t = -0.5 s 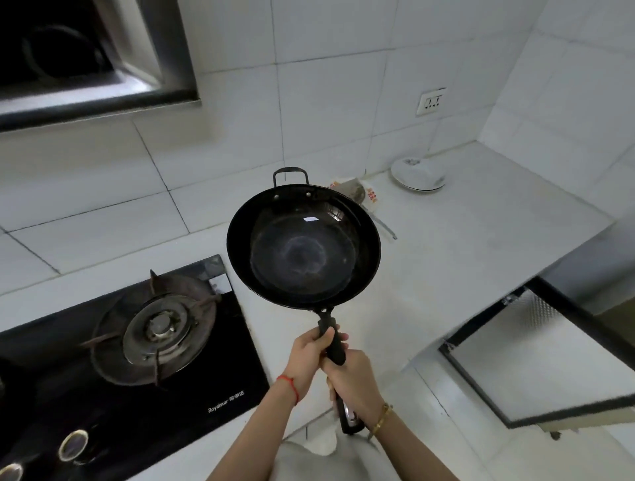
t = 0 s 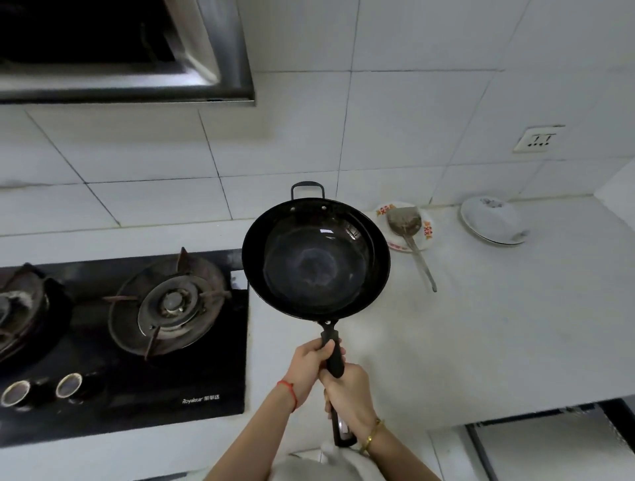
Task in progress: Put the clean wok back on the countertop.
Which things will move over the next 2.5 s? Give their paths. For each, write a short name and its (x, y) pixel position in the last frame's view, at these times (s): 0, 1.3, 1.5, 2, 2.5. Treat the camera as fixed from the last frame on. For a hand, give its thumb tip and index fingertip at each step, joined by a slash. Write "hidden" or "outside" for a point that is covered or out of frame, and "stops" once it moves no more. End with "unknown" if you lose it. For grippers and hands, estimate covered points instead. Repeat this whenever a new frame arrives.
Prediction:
left hand: (332, 345)/(341, 346) (332, 349)/(340, 351) (328, 356)/(330, 349) (328, 361)/(327, 346) (325, 364)/(323, 348)
right hand: (324, 374)/(322, 388) (327, 367)/(324, 388) (339, 361)/(336, 377) (342, 362)/(338, 367) (340, 363)/(337, 366)

